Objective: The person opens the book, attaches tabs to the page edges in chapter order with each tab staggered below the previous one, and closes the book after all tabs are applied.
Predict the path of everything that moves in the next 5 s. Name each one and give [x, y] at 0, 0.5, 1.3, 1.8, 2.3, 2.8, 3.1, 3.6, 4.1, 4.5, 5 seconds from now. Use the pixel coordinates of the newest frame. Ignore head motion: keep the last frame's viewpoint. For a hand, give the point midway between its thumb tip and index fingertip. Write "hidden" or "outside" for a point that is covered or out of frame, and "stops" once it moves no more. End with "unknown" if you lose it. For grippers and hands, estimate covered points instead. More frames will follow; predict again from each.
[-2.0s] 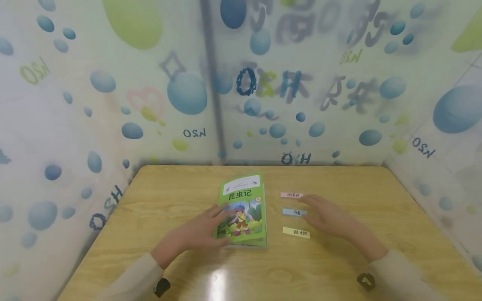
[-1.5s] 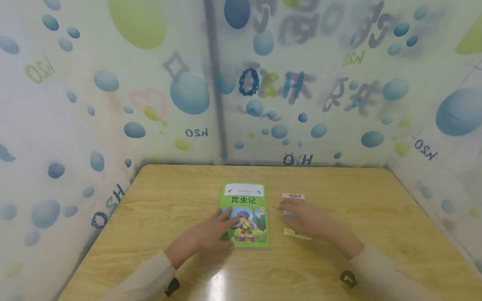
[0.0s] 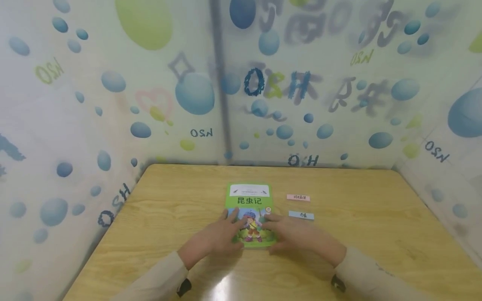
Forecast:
green illustrated book: [250, 216] [250, 216] [250, 216] [250, 215] [249, 211] [248, 212] [243, 213] [232, 212] [228, 212] stops
left hand: [242, 231] [241, 231] [242, 232] [245, 233] [254, 225] [240, 212] [224, 202] [201, 201] [190, 214] [192, 219] [218, 214]
right hand: [261, 239] [261, 241] [263, 243] [267, 238] [266, 227] [280, 223] [283, 232] [279, 234] [262, 234] [254, 239] [257, 240]

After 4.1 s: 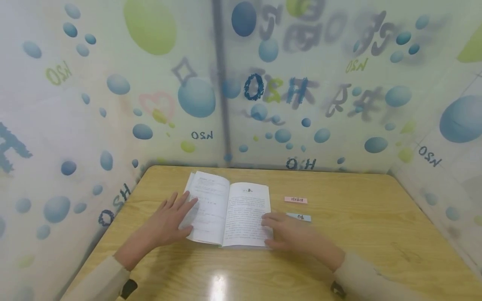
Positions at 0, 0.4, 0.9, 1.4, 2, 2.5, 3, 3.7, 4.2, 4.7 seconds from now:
left hand: [189, 214] [191, 219] [217, 214] [236, 215] [236, 217] [236, 223] [246, 230] [251, 230] [247, 224] [227, 205]
right hand: [260, 235] [253, 240] [255, 240] [261, 239] [265, 240] [265, 238] [267, 237] [267, 224] [279, 215] [285, 221]

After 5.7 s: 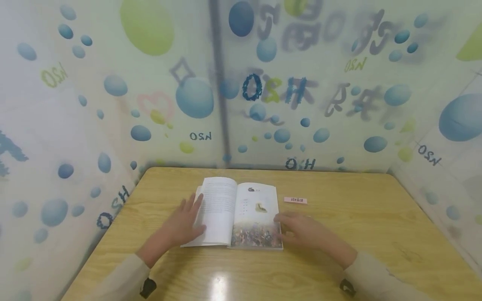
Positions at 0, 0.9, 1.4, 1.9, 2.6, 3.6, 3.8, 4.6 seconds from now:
left hand: [198, 210] [234, 218] [231, 220] unknown
right hand: [271, 229] [251, 240] [262, 240] [263, 242] [264, 238] [269, 227] [275, 213] [277, 226]

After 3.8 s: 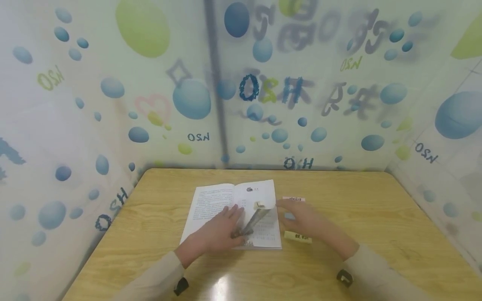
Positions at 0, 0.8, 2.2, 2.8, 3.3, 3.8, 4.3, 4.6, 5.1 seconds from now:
left hand: [239, 223] [206, 200] [197, 212] [231, 210] [235, 202] [235, 195] [235, 197] [235, 201] [233, 209]
right hand: [273, 213] [275, 226] [251, 241] [242, 239] stops

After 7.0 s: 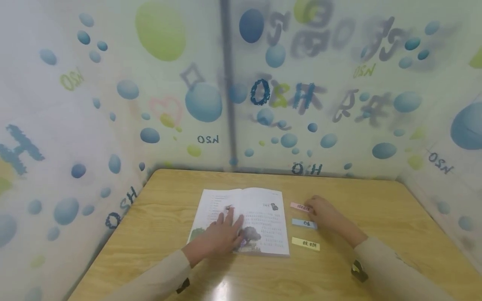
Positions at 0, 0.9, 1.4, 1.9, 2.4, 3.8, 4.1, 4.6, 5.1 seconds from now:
pink sticky tab pad: [301, 207] [279, 218] [272, 223] [272, 227] [272, 229] [268, 231] stops
single pink sticky tab: hidden hidden hidden hidden hidden [270, 225] [269, 224] [271, 221] [286, 205]
left hand: [240, 227] [266, 219] [266, 230] [265, 233] [265, 236] [262, 238] [261, 239] [264, 238] [260, 241]
right hand: [303, 211] [282, 220] [276, 226] [274, 229] [274, 230] [268, 229] [268, 229] [266, 226] [285, 210]

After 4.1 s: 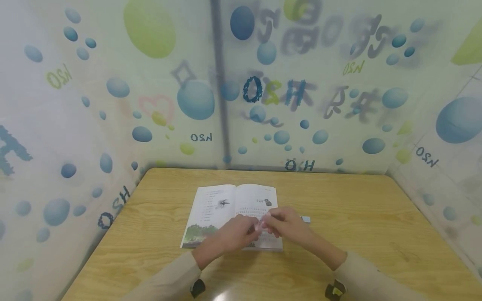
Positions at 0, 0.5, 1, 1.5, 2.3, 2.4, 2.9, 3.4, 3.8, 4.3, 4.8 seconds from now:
pink sticky tab pad: [261, 228] [263, 228] [261, 230] [270, 249] [276, 274] stops
single pink sticky tab: [263, 220] [265, 217] [279, 201] [289, 201] [291, 203] [292, 203] [293, 203] [290, 201] [286, 202] stops
left hand: [255, 235] [258, 234] [254, 237] [261, 256] [262, 271] [261, 270] [252, 243] [245, 242] [247, 241] [256, 225] [267, 209]
right hand: [261, 224] [259, 222] [278, 205] [291, 203] [292, 206] [293, 207] [294, 208] [290, 205] [285, 203] stops

